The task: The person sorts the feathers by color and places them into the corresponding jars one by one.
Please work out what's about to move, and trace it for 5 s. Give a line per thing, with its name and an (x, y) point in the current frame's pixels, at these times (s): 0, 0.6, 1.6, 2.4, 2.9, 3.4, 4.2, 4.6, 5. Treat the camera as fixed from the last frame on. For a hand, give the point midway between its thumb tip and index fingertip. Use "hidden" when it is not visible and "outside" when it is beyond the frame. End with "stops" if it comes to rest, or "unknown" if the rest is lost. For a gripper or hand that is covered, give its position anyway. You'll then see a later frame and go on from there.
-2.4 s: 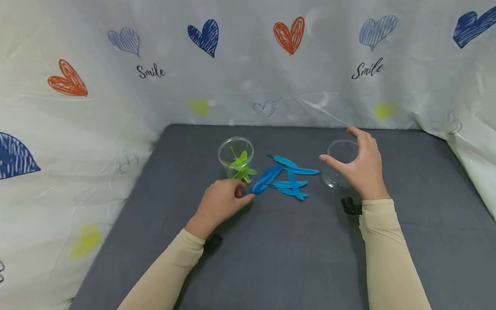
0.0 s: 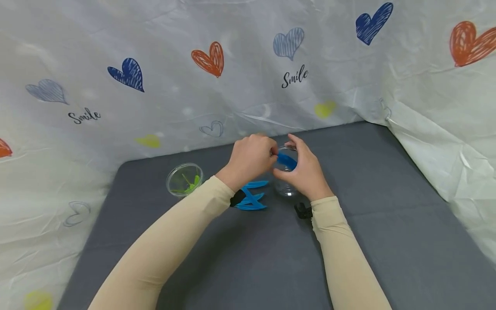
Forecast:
short blue feather: (236, 178) (236, 178) (236, 178) (237, 176) (246, 152) (275, 154) (288, 164) hidden hidden
left hand: (260, 156) (246, 147) (208, 173) (211, 177) (216, 159) (246, 156) (264, 162) (260, 157) (234, 160)

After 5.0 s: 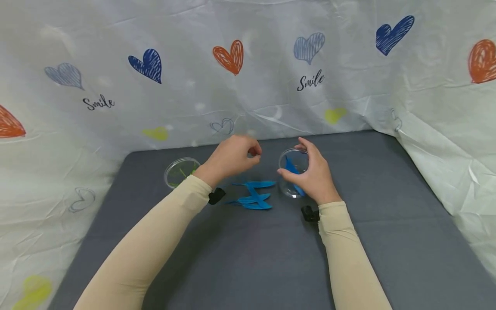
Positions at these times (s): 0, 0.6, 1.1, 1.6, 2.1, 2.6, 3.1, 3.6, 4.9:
narrow blue feather: (255, 195) (255, 195) (255, 195) (255, 187) (267, 154) (291, 157) (297, 162) (299, 165) hidden
left hand: (246, 158) (231, 177) (228, 181) (226, 175) (230, 153) (253, 150) (266, 153) (272, 156) (223, 194)

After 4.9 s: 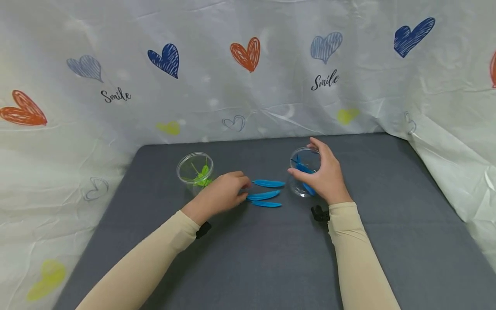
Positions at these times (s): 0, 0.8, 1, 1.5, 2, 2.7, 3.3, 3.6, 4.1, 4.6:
blue feather: (263, 195) (264, 198) (263, 198) (264, 193) (270, 170) (303, 155) (306, 154) (308, 158) (311, 162) (308, 169)
left hand: (234, 190) (225, 197) (224, 199) (224, 194) (227, 173) (260, 155) (266, 151) (274, 153) (285, 155) (285, 153)

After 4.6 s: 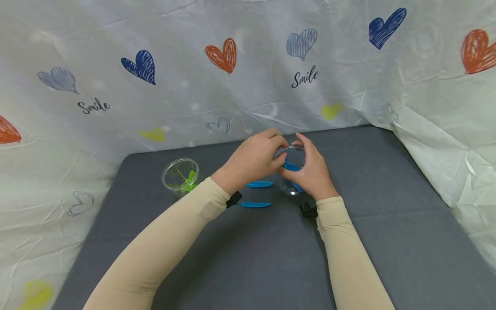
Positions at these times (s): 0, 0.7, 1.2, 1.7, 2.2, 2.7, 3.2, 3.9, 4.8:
slim blue feather: (255, 204) (255, 204) (255, 204) (254, 204) (249, 193) (254, 161) (275, 153) (293, 161) hidden
left hand: (268, 153) (227, 181) (219, 201) (217, 206) (214, 200) (220, 171) (239, 159) (260, 161) (259, 152)

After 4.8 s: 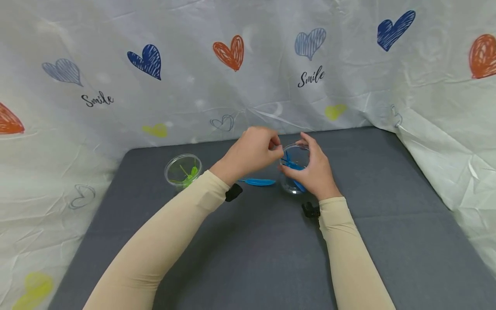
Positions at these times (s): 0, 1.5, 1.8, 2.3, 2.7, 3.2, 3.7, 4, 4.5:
bright blue feather: (260, 182) (259, 181) (259, 179) (257, 173) (259, 159) (277, 153) (291, 156) (296, 158) (299, 162)
left hand: (264, 151) (221, 185) (222, 188) (218, 185) (218, 170) (232, 160) (249, 157) (261, 156) (271, 156)

